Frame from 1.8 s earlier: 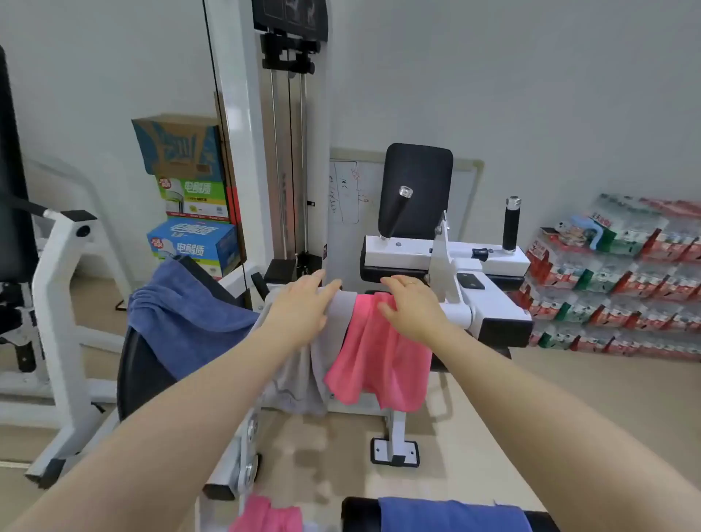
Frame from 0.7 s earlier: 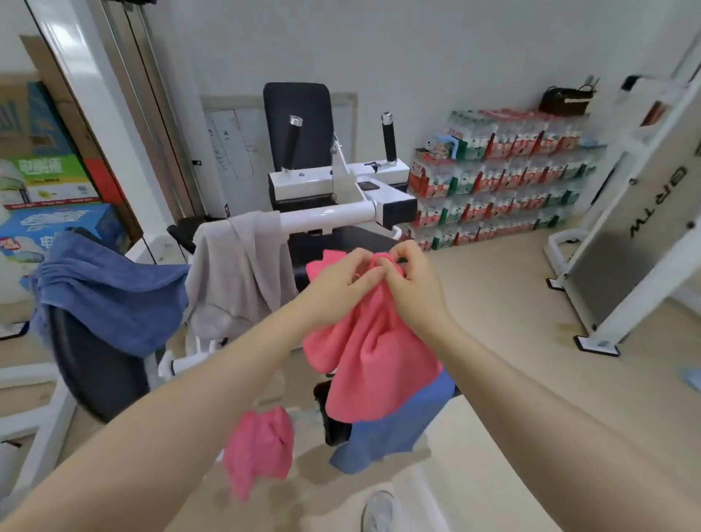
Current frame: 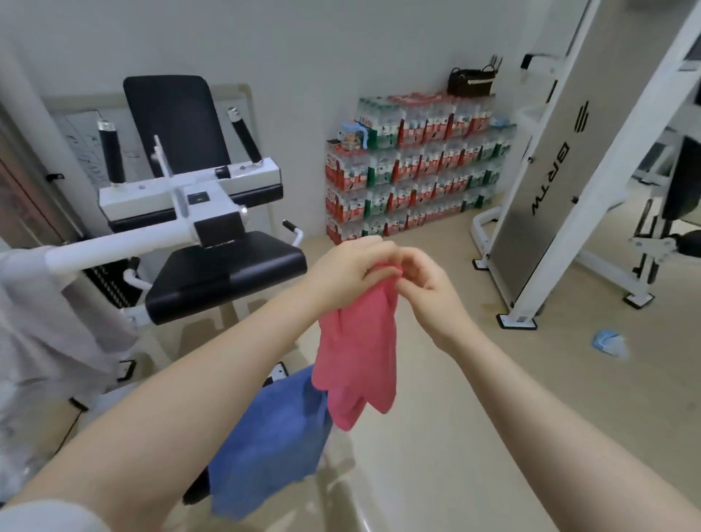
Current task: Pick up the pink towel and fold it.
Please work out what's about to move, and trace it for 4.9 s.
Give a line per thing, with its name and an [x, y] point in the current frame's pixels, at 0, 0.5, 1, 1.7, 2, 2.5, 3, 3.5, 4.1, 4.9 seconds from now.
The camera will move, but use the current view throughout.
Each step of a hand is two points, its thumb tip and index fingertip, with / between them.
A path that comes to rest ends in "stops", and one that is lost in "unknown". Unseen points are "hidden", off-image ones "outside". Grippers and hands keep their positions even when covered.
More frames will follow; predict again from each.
pink towel: [357, 346] [466, 280] [468, 169] [466, 109] [451, 98] [426, 82] [416, 92] [408, 104] [413, 97] [413, 107]
left hand: [392, 264]/[392, 262] [469, 209]/[460, 211] [446, 135]/[445, 141] [433, 89]/[433, 90] [423, 80]/[425, 79] [402, 69]/[402, 69] [388, 75]/[385, 71] [443, 91]/[437, 95] [446, 89]/[446, 88] [388, 100]/[383, 102]
right hand: [391, 279]/[381, 253] [485, 233]/[487, 236] [494, 153]/[489, 159] [487, 83]/[485, 85] [470, 82]/[467, 84] [445, 68]/[443, 68] [423, 73]/[421, 73] [433, 95]/[432, 97] [434, 83]/[430, 86] [392, 94]/[385, 94]

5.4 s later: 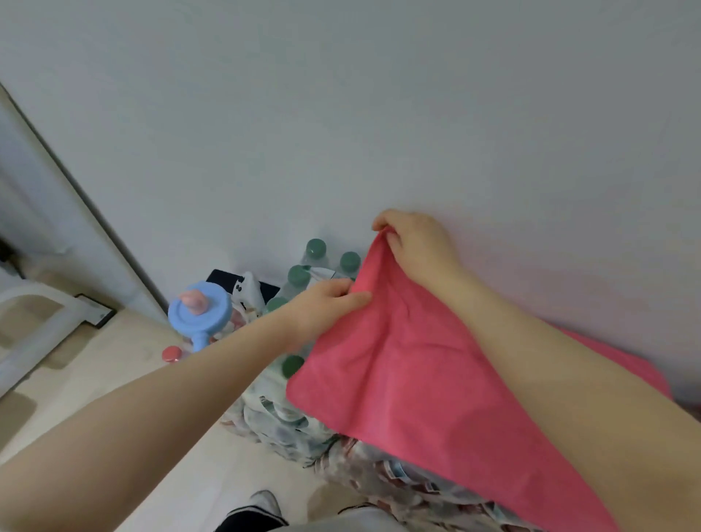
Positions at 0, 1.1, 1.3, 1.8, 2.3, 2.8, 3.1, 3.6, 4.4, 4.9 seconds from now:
pink towel: [455, 395] [406, 340] [421, 356] [513, 450] [544, 441] [582, 480] [606, 513] [598, 513] outside outside
left hand: [373, 294]/[372, 307] [238, 333]/[226, 360] [235, 346]/[229, 347] [388, 378]/[382, 385] outside outside outside outside outside outside
right hand: [390, 231]/[373, 226] [298, 264]/[315, 243] [303, 257]/[322, 228] [451, 355]/[463, 324] outside outside outside outside outside outside

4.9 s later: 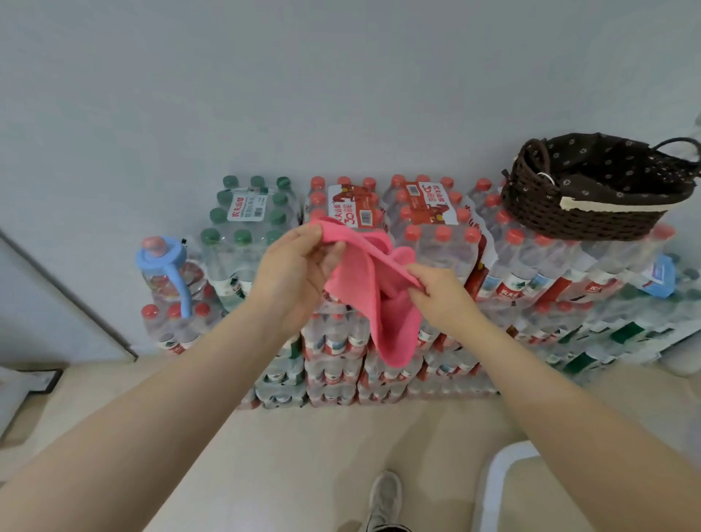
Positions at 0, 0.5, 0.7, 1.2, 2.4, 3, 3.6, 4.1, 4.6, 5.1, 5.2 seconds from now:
pink towel: [375, 283] [291, 417] [301, 399] [363, 294] [393, 192] [394, 198] [400, 209] [397, 205] [397, 217] [401, 187] [405, 182]
left hand: [323, 225]/[336, 223] [209, 310]/[224, 315] [221, 327]/[234, 321] [291, 240]/[304, 237] [331, 179]/[324, 173] [325, 240]/[327, 245] [340, 250]/[339, 248] [336, 243]/[338, 235] [330, 259]/[325, 265] [349, 227]/[344, 215] [346, 221]/[345, 204]
right hand: [412, 285]/[398, 289] [430, 331]/[436, 326] [430, 343]/[415, 346] [467, 234]/[460, 231] [437, 177]/[438, 171] [459, 240]/[455, 243] [466, 255]/[463, 257] [465, 256]/[471, 248] [470, 278]/[459, 269] [473, 216]/[468, 209] [474, 204]/[469, 198]

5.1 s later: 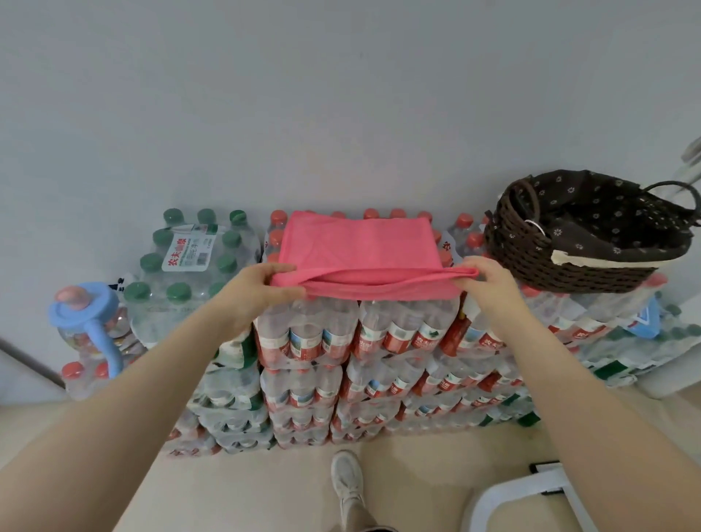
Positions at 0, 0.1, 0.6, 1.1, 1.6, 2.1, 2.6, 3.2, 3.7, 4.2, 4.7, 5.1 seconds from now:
pink towel: [367, 258] [373, 248] [369, 229] [369, 227] [370, 222] [370, 222] [361, 220] [321, 226] [319, 224] [277, 222] [301, 215] [309, 220]
left hand: [307, 292]/[302, 274] [304, 281]/[304, 258] [305, 219]/[296, 228] [296, 204]/[288, 217] [362, 235]/[350, 214] [364, 231]/[336, 203] [418, 261]/[408, 218] [301, 224]/[291, 207] [314, 227]/[291, 225] [259, 218]/[249, 219] [308, 205]/[295, 183] [318, 229]/[326, 228]
right hand: [455, 276]/[449, 267] [456, 259]/[450, 252] [422, 223]/[422, 231] [427, 212]/[426, 221] [358, 234]/[356, 213] [417, 231]/[438, 223] [418, 234]/[421, 232] [346, 226]/[352, 225] [343, 224]/[354, 225] [270, 228]/[295, 203] [313, 197]/[298, 215] [318, 240]/[334, 205]

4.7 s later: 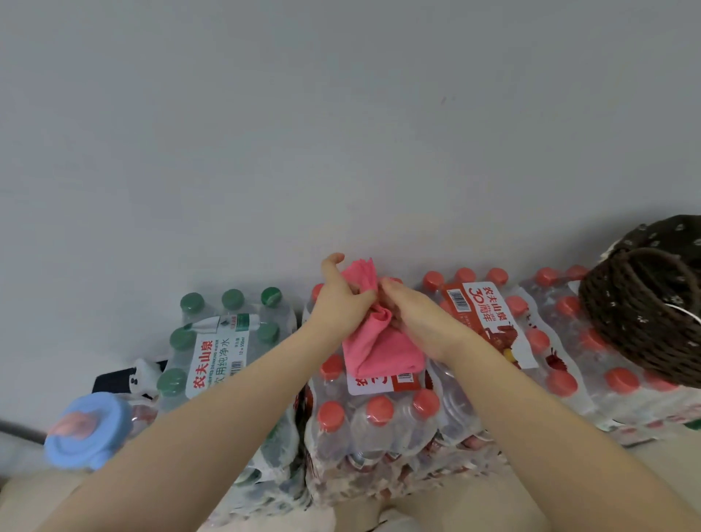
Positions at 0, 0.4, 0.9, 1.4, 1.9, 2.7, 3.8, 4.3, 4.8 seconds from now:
pink towel: [375, 329] [381, 329] [376, 334] [373, 332] [583, 286] outside outside outside hidden
left hand: [367, 291]/[345, 258] [381, 319]/[387, 313] [386, 375]/[393, 305] [385, 303]/[388, 297] [528, 278]/[525, 256] outside [628, 330]/[610, 279] outside outside
right hand: [373, 280]/[353, 301] [381, 334]/[396, 281] [397, 384]/[386, 349] [384, 365]/[386, 346] [619, 292]/[609, 282] outside outside/[699, 284] outside outside

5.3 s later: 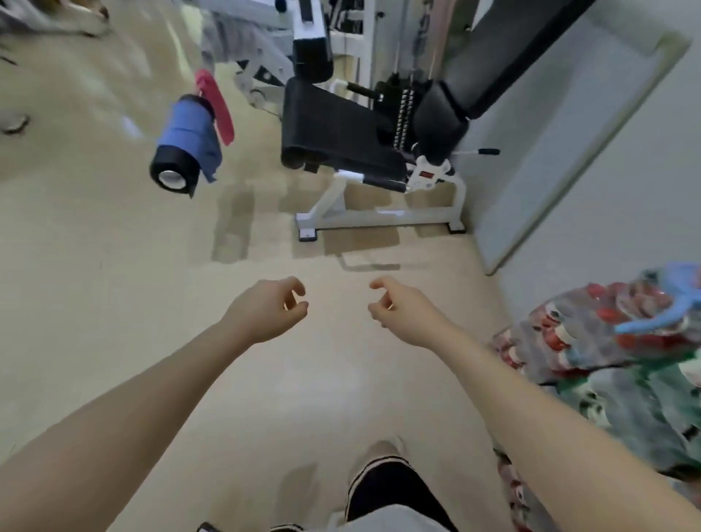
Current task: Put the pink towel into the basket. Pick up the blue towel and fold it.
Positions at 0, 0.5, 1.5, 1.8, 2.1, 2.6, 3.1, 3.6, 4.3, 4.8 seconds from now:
blue towel: [191, 137] [191, 137] [191, 137] [191, 137] [191, 137] [168, 116] [134, 74] [114, 99] [110, 225] [311, 353]
left hand: [306, 297]/[305, 289] [179, 166]/[186, 170] [99, 61]/[110, 63] [139, 61]/[154, 65] [168, 81]/[184, 82] [162, 90]/[175, 97] [122, 37]/[120, 35] [85, 41]/[83, 30] [107, 142]/[86, 117] [352, 260]/[344, 260]
right hand: [369, 302]/[367, 284] [230, 168]/[230, 171] [149, 78]/[155, 85] [175, 75]/[181, 75] [186, 100]/[195, 97] [169, 87]/[164, 79] [107, 29]/[116, 45] [80, 49]/[79, 50] [60, 157]/[43, 157] [248, 415]/[205, 398]

